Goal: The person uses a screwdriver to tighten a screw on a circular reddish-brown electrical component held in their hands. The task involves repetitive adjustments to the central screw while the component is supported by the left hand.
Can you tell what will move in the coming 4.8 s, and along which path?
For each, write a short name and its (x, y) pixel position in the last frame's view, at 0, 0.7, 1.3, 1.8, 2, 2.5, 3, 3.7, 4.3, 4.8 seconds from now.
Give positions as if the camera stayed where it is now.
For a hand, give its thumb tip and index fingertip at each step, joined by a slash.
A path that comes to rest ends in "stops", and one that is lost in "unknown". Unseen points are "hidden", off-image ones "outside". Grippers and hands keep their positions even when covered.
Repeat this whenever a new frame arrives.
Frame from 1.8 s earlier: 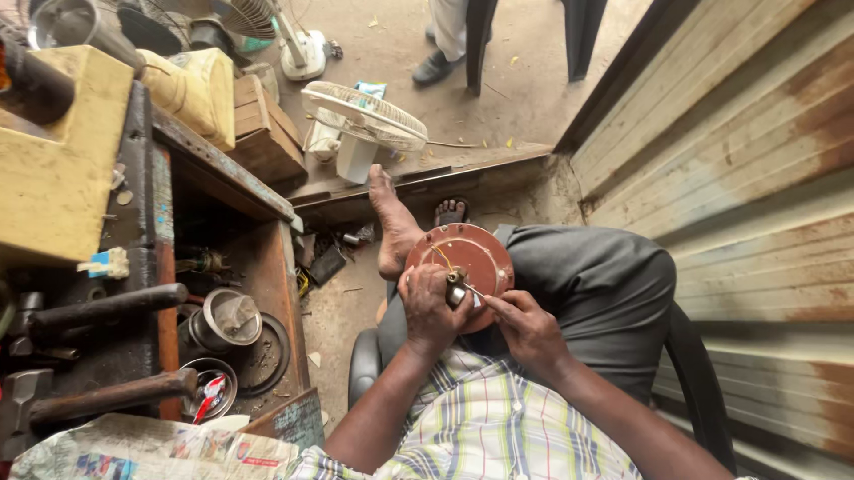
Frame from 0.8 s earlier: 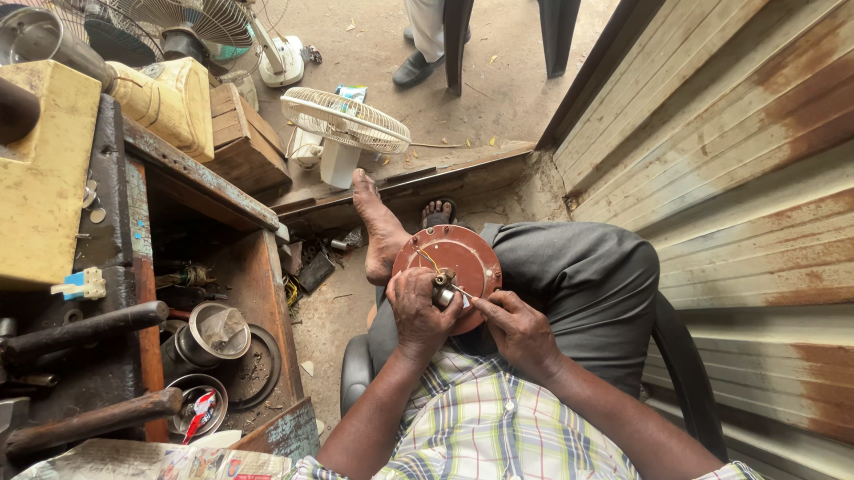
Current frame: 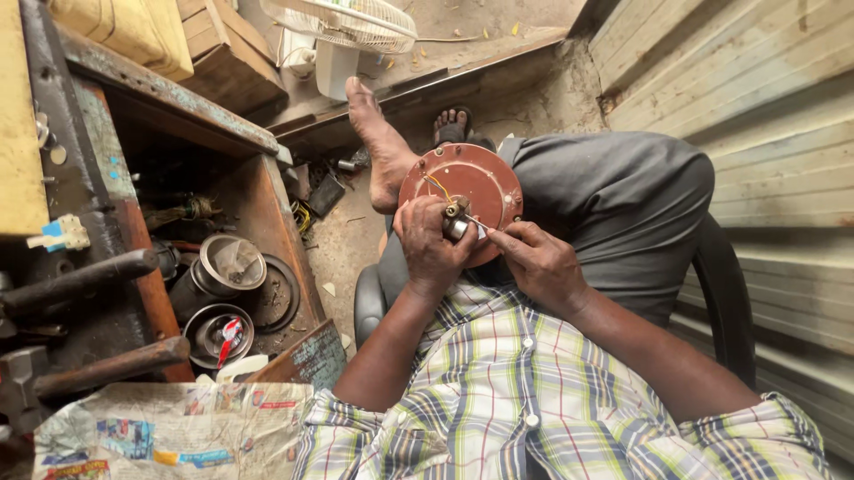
green-handled screwdriver: (490, 231) (492, 229) (492, 236) (495, 244) (491, 236) (503, 236) (523, 232) (511, 238) stops
left hand: (473, 223)/(449, 203) (473, 218)/(451, 196) (472, 228)/(450, 210) (470, 231)/(450, 211) (472, 230)/(453, 210) (482, 223)/(464, 204) (487, 226)/(470, 202) (485, 226)/(468, 205) (482, 223)/(465, 205) (484, 232)/(466, 212)
right hand: (501, 249)/(491, 229) (505, 245)/(491, 223) (500, 243)/(493, 229) (499, 256)/(493, 236) (502, 253)/(492, 235) (505, 246)/(504, 226) (531, 242)/(535, 223) (509, 248)/(517, 239) (510, 250)/(518, 241) (512, 256)/(516, 246)

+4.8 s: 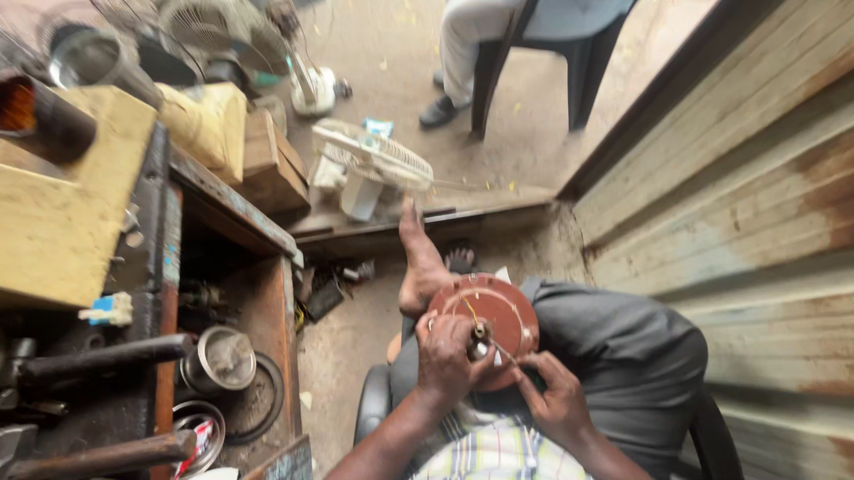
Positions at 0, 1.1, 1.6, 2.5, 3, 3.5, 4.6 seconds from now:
right hand: (517, 376)/(521, 367) (512, 371)/(512, 355) stops

